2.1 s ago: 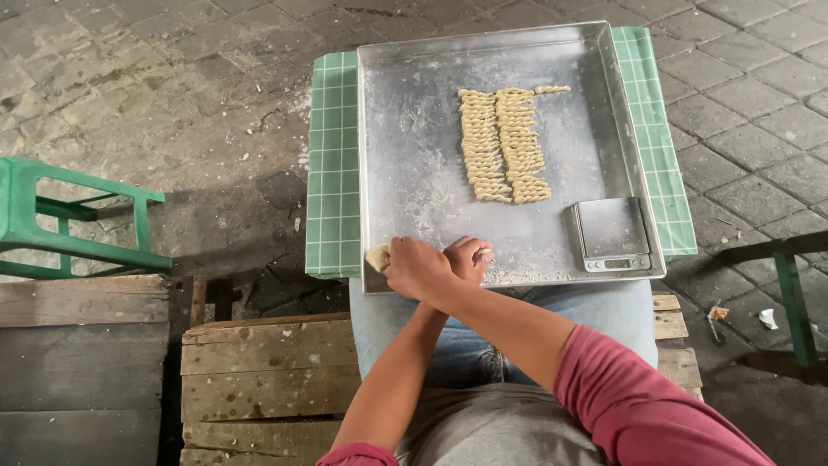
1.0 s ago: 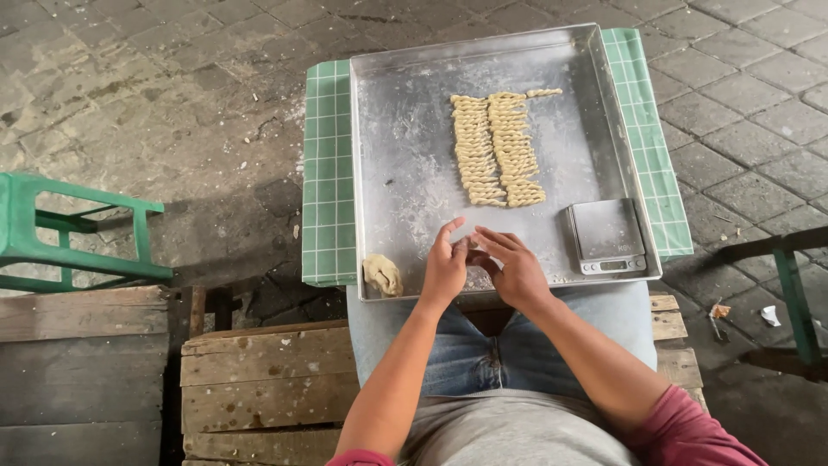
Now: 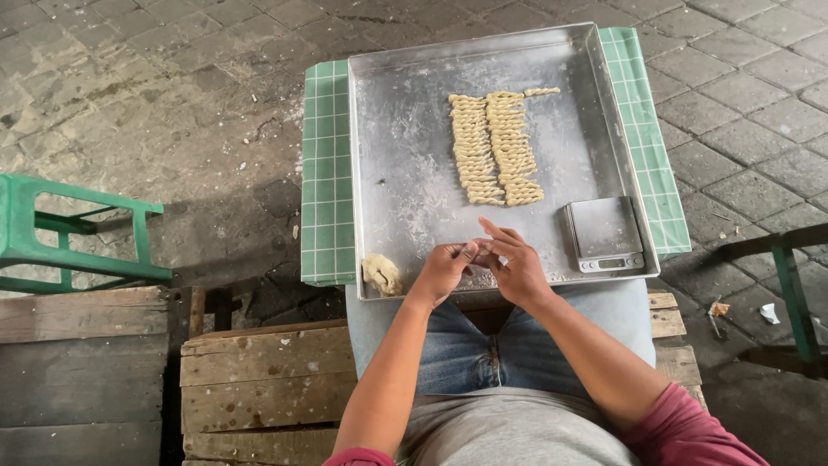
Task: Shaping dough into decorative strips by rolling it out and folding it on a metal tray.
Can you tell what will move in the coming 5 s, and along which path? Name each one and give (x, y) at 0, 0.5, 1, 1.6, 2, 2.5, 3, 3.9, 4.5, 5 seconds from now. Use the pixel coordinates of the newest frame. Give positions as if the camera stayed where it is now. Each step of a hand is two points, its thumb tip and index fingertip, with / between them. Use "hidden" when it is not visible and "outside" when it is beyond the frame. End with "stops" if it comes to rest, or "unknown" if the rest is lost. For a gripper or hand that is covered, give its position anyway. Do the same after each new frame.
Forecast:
left hand: (481, 238)/(490, 256) (481, 243)/(486, 256) (466, 233)/(473, 245) (460, 233)/(468, 236) (460, 233)/(468, 237) (460, 233)/(468, 236) (460, 233)/(468, 235) (460, 233)/(468, 233) (466, 238)/(469, 232) (470, 241)/(471, 236)
right hand: (480, 255)/(473, 243) (477, 255)/(466, 231) (460, 277)/(460, 235) (392, 419)/(379, 394) (400, 402)/(381, 386) (397, 396)/(382, 382) (400, 407)/(385, 381) (413, 366)/(387, 370) (416, 367)/(385, 373) (411, 358)/(388, 368)

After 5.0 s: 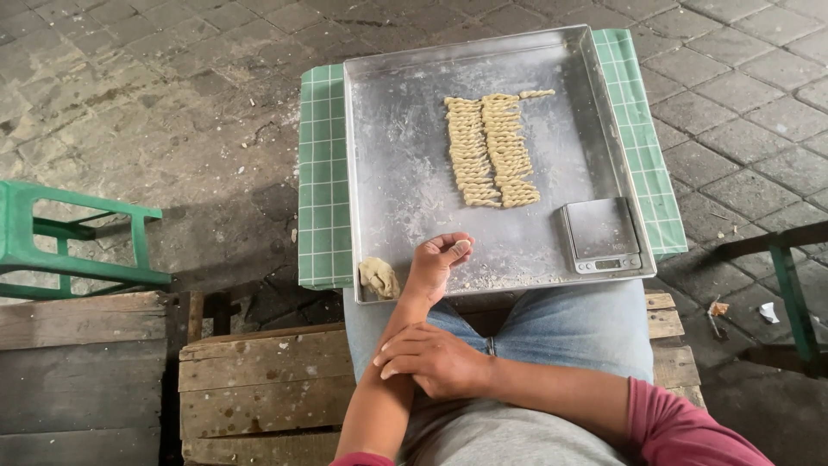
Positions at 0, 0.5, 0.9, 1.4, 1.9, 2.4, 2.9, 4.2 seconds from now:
left hand: (467, 244)/(468, 238) (458, 235)/(461, 238) (454, 234)/(458, 235) stops
right hand: (408, 362)/(385, 372) (502, 240)/(493, 241) (496, 239)/(487, 241) (497, 239)/(493, 250) (500, 237)/(509, 261) (499, 234)/(496, 253) (489, 243)/(491, 249) (506, 236)/(508, 258)

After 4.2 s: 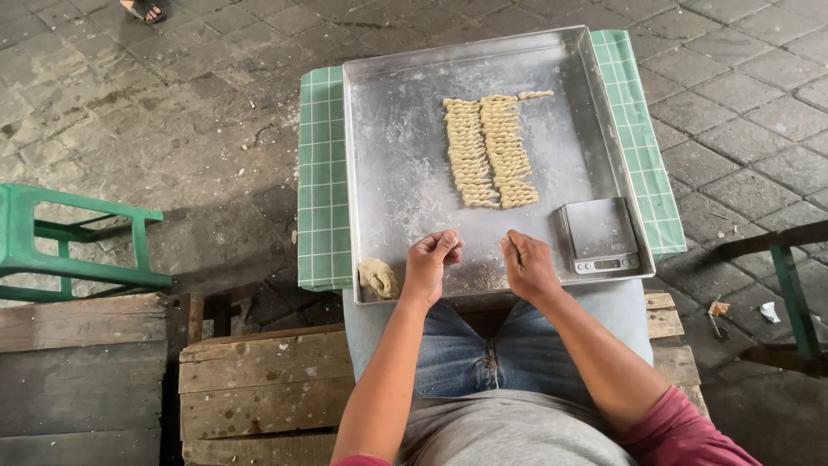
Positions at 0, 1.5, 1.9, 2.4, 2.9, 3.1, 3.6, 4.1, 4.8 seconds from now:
right hand: (507, 237)/(509, 258) (478, 313)/(482, 312) (471, 319)/(474, 313) (472, 311)/(476, 314) (471, 313)/(470, 309) (471, 312)/(471, 312) (473, 319)/(475, 317) (471, 317)/(467, 313) (470, 323)/(475, 315)

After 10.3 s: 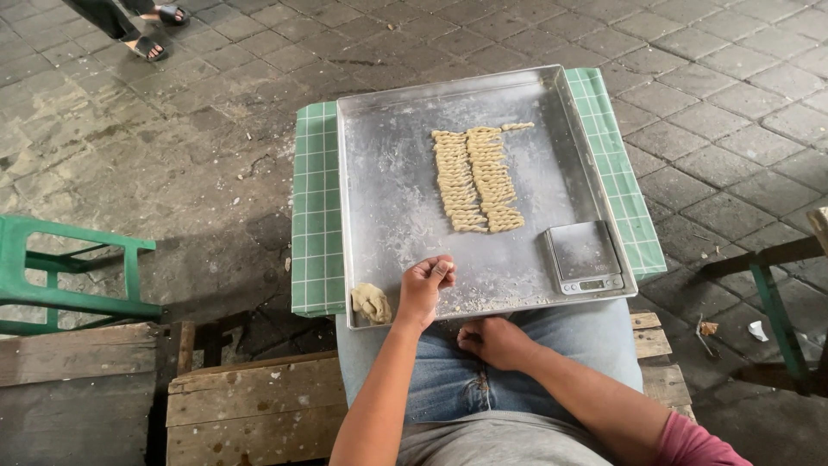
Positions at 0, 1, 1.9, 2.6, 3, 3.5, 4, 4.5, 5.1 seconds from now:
left hand: (447, 262)/(449, 259) (446, 264)/(449, 262) (446, 269)/(445, 247) (353, 203)/(338, 203) (341, 205)/(343, 207) (342, 209)/(343, 207) stops
right hand: (459, 346)/(463, 343) (459, 346)/(463, 344) (458, 270)/(450, 268) (409, 266)/(411, 233) (374, 222)/(380, 187) (383, 245)/(390, 203) (401, 272)/(408, 232) (401, 275)/(404, 232) (397, 272)/(399, 230)

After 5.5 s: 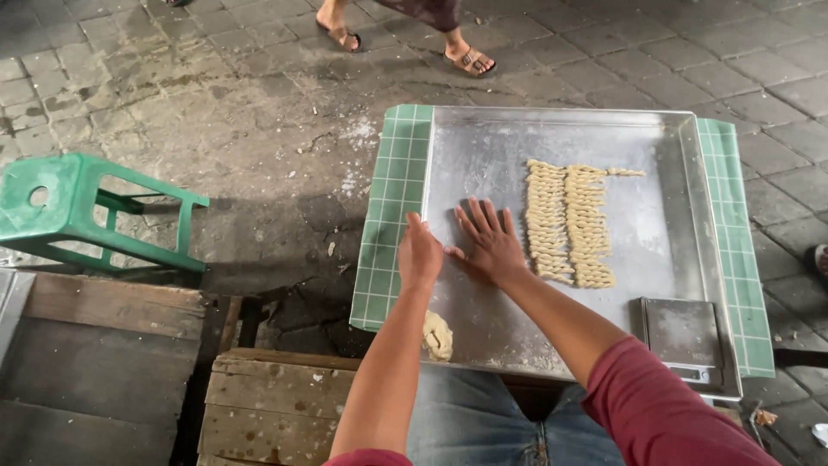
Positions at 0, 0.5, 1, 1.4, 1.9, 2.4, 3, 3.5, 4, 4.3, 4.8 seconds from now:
left hand: (424, 229)/(415, 218) (425, 229)/(420, 221) (424, 225)/(424, 221) (425, 225)/(425, 224) (423, 223)/(424, 224) (485, 250)/(486, 220) (488, 278)/(487, 245) (503, 307)/(499, 268) (514, 327)/(505, 285) (517, 348)/(503, 314) (514, 347)/(503, 314)
right hand: (446, 252)/(458, 209) (444, 264)/(447, 216) (461, 265)/(478, 227) (440, 227)/(443, 183) (443, 237)/(443, 190) (503, 247)/(490, 214) (505, 268)/(493, 241) (510, 300)/(507, 267) (516, 318)/(515, 284) (529, 349)/(521, 315) (530, 350)/(527, 318)

